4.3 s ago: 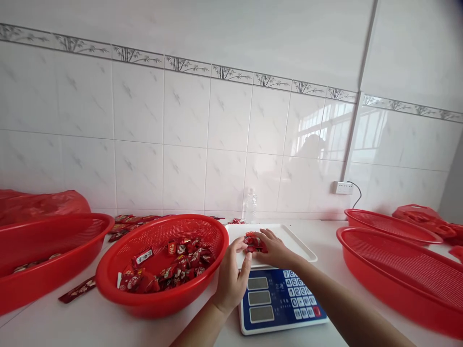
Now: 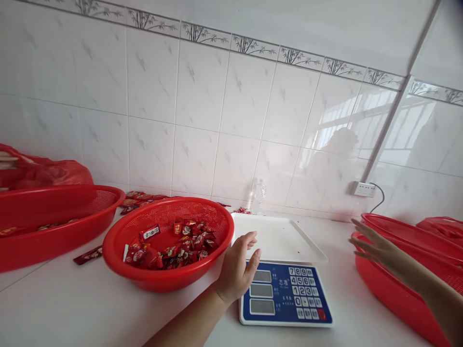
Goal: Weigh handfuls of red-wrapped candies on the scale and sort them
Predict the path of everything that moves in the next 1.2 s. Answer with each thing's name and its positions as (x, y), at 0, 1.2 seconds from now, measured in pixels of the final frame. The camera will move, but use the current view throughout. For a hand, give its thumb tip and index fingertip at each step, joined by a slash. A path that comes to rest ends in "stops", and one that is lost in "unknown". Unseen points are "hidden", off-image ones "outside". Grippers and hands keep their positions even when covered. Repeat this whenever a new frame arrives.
right hand: (357, 241)/(348, 220) (331, 251)/(312, 245)

